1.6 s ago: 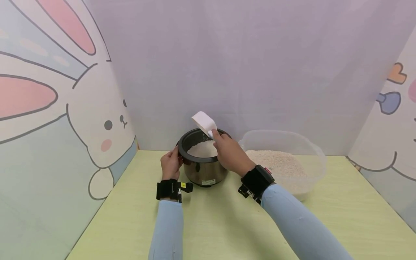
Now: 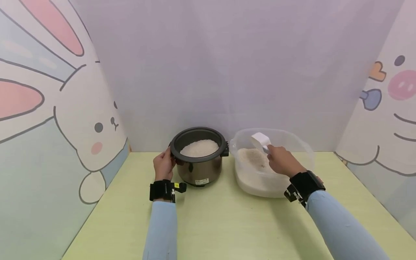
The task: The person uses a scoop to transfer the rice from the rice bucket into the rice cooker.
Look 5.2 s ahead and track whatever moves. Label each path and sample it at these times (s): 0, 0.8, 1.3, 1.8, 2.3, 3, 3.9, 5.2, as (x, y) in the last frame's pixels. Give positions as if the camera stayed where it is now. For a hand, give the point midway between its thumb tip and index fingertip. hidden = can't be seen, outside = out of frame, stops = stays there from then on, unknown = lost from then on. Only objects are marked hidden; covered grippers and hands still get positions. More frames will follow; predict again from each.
white plastic rice scoop: (261, 142) (261, 159) (256, 161) (253, 165) (253, 166) (253, 162) (252, 154) (258, 125)
right hand: (269, 155) (271, 168) (268, 169) (261, 171) (260, 170) (262, 164) (265, 158) (267, 132)

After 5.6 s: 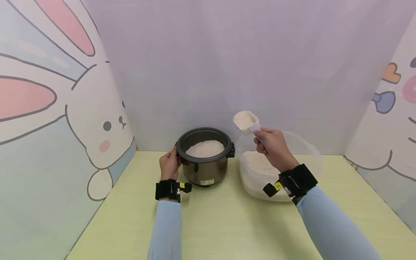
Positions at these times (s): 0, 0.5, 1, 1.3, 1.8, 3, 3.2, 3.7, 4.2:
white plastic rice scoop: (248, 123) (230, 123) (227, 126) (227, 126) (225, 126) (215, 124) (214, 125) (210, 129) (213, 130)
right hand: (256, 132) (239, 137) (234, 137) (233, 136) (232, 137) (224, 137) (224, 138) (222, 142) (225, 142)

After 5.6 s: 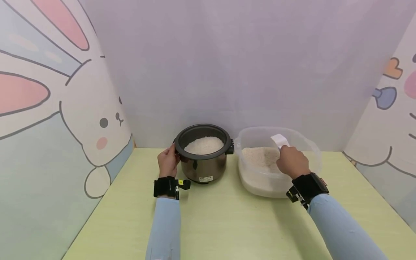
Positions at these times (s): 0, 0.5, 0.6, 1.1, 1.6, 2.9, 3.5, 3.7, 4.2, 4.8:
white plastic rice scoop: (280, 142) (287, 149) (286, 150) (264, 161) (258, 162) (257, 163) (257, 158) (257, 156) (256, 149) (259, 141)
right hand: (285, 158) (287, 163) (286, 164) (273, 167) (271, 169) (265, 168) (266, 161) (268, 159) (271, 153) (275, 147)

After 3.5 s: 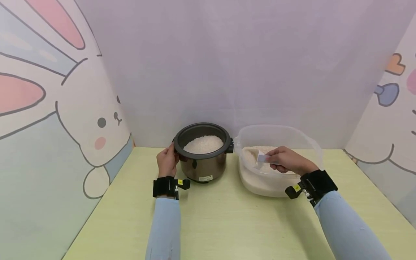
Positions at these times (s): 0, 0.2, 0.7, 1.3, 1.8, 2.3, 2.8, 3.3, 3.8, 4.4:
white plastic rice scoop: (257, 157) (257, 155) (256, 148) (259, 140) (261, 130) (240, 121) (225, 122) (226, 123) (220, 122) (215, 118)
right hand: (267, 160) (268, 158) (271, 152) (275, 146) (276, 136) (251, 131) (234, 133) (232, 133) (226, 131) (222, 128)

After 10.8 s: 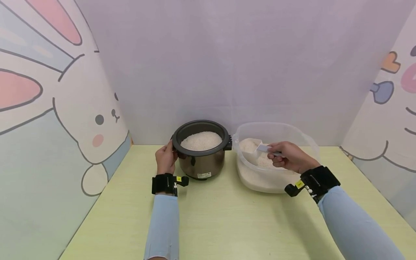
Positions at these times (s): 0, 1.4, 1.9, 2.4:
white plastic rice scoop: (254, 148) (250, 116) (231, 113) (225, 113)
right hand: (269, 149) (262, 121) (242, 122) (234, 119)

